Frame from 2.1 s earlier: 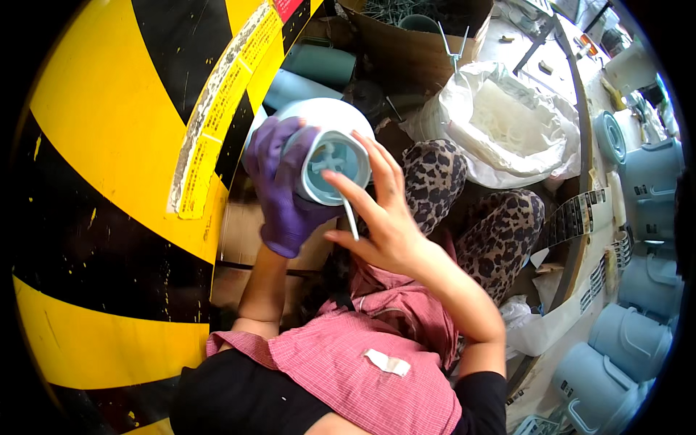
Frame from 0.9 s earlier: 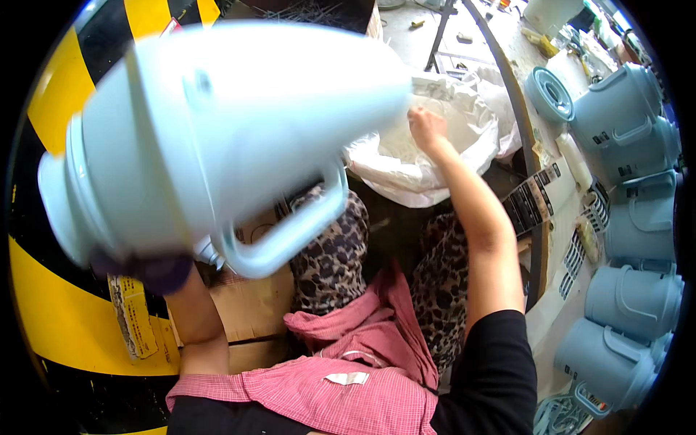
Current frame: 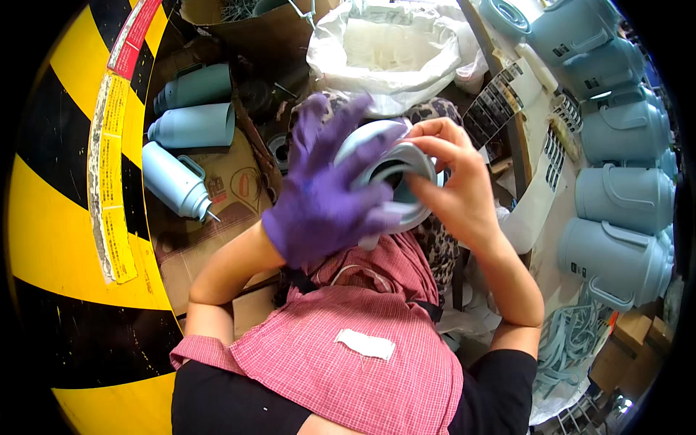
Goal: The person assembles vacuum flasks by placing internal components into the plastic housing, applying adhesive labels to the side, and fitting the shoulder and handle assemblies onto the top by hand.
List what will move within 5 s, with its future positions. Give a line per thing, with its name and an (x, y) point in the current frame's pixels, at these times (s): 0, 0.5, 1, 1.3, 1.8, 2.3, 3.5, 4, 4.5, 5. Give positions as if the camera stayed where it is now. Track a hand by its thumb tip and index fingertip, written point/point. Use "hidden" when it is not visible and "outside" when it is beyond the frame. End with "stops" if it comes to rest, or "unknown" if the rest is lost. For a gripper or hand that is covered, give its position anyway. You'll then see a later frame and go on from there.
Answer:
light blue flask housing: (386, 179) (392, 171) (394, 171) (377, 170) (366, 167) (380, 162) (380, 162) (384, 167) (397, 162) (384, 162)
black and pink rectangular label: hidden hidden hidden hidden (516, 77) hidden (374, 232) hidden hidden hidden
narrow black brand sticker: hidden hidden hidden hidden hidden hidden hidden (547, 175) (487, 163) (385, 123)
left hand: (395, 212)/(364, 198) (412, 209)/(385, 156) (413, 206)/(389, 166) (384, 210)/(364, 184) (371, 55)/(356, 66) (363, 126)/(353, 91) (320, 86)/(326, 71) (345, 61)/(353, 61) (353, 63)/(362, 58) (372, 117)/(362, 118)
right hand: (415, 179)/(404, 149) (409, 184)/(410, 148) (420, 176)/(420, 162) (433, 175)/(419, 169) (508, 77)/(517, 76) (508, 121)/(509, 115) (561, 183)/(563, 173) (550, 169)/(553, 164) (477, 179)/(479, 173) (398, 125)/(406, 123)

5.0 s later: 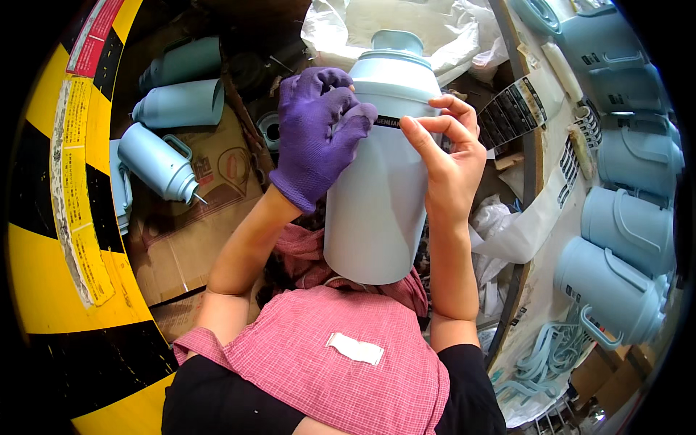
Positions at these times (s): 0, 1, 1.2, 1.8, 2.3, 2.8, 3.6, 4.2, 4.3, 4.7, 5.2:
light blue flask housing: (381, 169) (386, 177) (360, 169) (302, 183) (242, 88) (336, 141) (379, 167) (383, 200) (311, 154) (326, 215) (316, 181)
light blue threaded base cap: (471, 160) (471, 160) (471, 160) (471, 160) (484, 186) (554, 220) (545, 227) (452, 236) (451, 223) (350, 230) (349, 208)
narrow black brand sticker: (386, 122) (370, 110) (324, 116) (227, 153) (167, 187) (237, 196) hidden hidden hidden hidden hidden
left hand: (371, 114)/(359, 113) (317, 70)/(321, 53) (306, 51)/(311, 33) (214, 68)/(225, 47) (171, 148)/(160, 120) (235, 158)/(227, 134) (207, 172)/(180, 155) (188, 145)/(172, 101) (174, 150)/(163, 110) (132, 173)/outside (116, 82)/outside
right hand: (403, 127)/(412, 124) (404, 124)/(409, 104) (476, 134)/(476, 125) (464, 185)/(459, 189) (478, 194)/(482, 204) (501, 320)/(537, 235) (514, 268)/(518, 233) (525, 228)/(509, 166) (491, 252)/(491, 200) (449, 241)/(437, 239) (435, 254)/(443, 251)

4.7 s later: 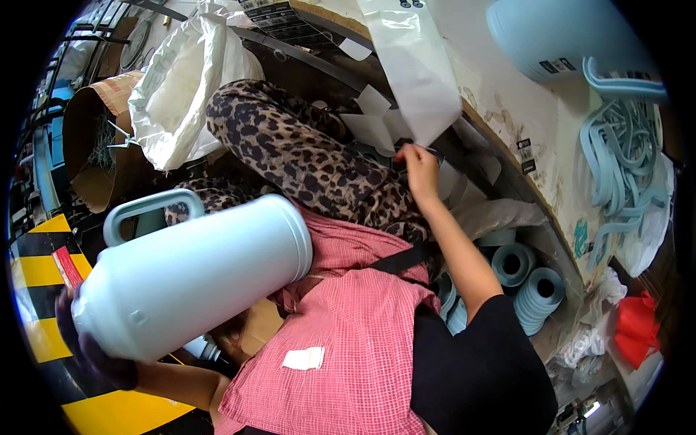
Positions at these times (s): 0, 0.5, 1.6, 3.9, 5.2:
light blue flask housing: (194, 277) (185, 262) (170, 322) (163, 233) hidden
light blue threaded base cap: (294, 235) (284, 219) (203, 264) hidden hidden
light blue U-shaped carrying handle: hidden (424, 155) (60, 205) hidden hidden
left hand: (97, 337)/(66, 301) (83, 326)/(69, 279) (223, 337)/(120, 340) (81, 321)/(68, 290) (193, 228)/(187, 258)
right hand: (403, 150)/(396, 157) (420, 166)/(428, 155) (128, 208)/(95, 118) (182, 148)/(174, 143) (295, 113)/(277, 105)

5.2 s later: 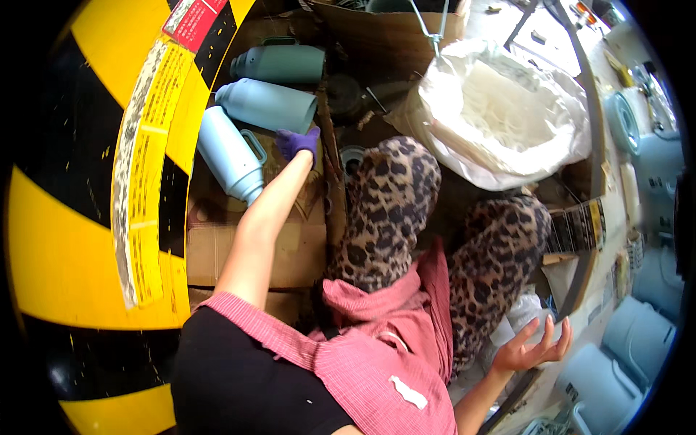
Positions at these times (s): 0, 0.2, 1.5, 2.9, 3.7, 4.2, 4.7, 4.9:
light blue flask housing: (269, 105) (263, 112) (412, 380) (479, 91) (468, 312) (475, 292) (477, 303) (474, 309)
translucent white seal ring: hidden hidden hidden hidden (476, 316) (486, 298) (486, 289) hidden
left hand: (312, 129)/(271, 131) (268, 156)/(253, 141) outside/(497, 401) (100, 222)/(134, 100) (454, 351)/(454, 330) (469, 336)/(474, 285) (473, 325)/(469, 294) (457, 334)/(451, 306)
right hand: (542, 321)/(551, 315) (521, 290)/(520, 285) outside (517, 134)/(515, 135) (495, 324)/(510, 286) (499, 299)/(511, 274) (486, 311)/(492, 303) (501, 328)/(498, 308)

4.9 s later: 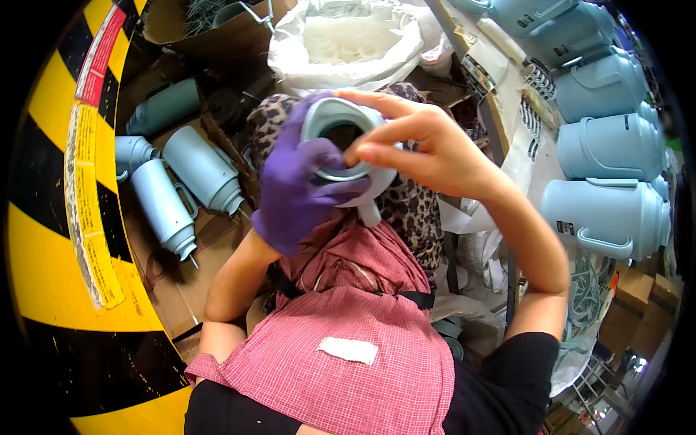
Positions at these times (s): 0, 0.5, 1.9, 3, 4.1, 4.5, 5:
light blue flask housing: (348, 150) (333, 151) (336, 154) (345, 159) (343, 156) (353, 153) (377, 154)
black and pink rectangular label: hidden (493, 84) (353, 225) hidden hidden hidden hidden
narrow black brand sticker: hidden hidden hidden (467, 178) (348, 109) (378, 117) (418, 155)
left hand: (357, 185)/(330, 160) (317, 36)/(322, 43) (334, 231)/(346, 221) (301, 50)/(310, 47) (317, 115)/(305, 120) (280, 134)/(280, 122) (275, 162)/(265, 159)
right hand: (380, 147)/(372, 140) (485, 84)/(499, 76) (463, 181)/(464, 168) (472, 181)/(476, 176) (366, 110)/(386, 91) (427, 119)/(430, 102) (441, 151)/(446, 141)

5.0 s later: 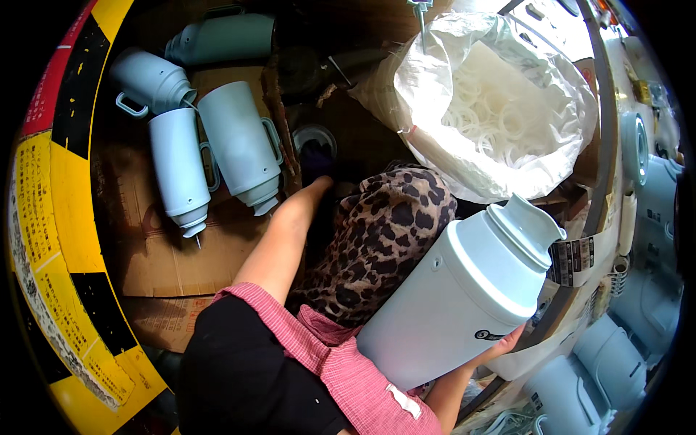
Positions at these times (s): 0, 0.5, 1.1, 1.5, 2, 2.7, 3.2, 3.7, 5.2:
light blue flask housing: (457, 296) (450, 299) (451, 298) (439, 296) (407, 229) (409, 263) (326, 249) (352, 242) (378, 391)
light blue threaded base cap: (314, 145) (324, 132) (335, 85) (582, 350) (534, 431) (526, 380) (396, 330) (412, 303) outside
light blue U-shaped carrying handle: hidden hidden hidden hidden hidden hidden hidden outside (585, 388)
narrow black brand sticker: (490, 335) (484, 329) (495, 318) (485, 282) (279, 212) (233, 342) hidden hidden hidden
left hand: (333, 153)/(324, 143) (352, 140)/(337, 124) (345, 119)/(312, 107) (538, 277)/(567, 200) (290, 213)/(290, 159) (210, 360)/(206, 283) (187, 275)/(247, 128) (181, 370)/(180, 144) outside
right hand: (509, 311)/(518, 301) (537, 297)/(542, 292) (578, 337)/(591, 313) (582, 369)/(589, 328) outside/(535, 402) outside/(564, 390) (494, 411)/(499, 403) (474, 428)/(477, 432) (547, 425)/(575, 403)

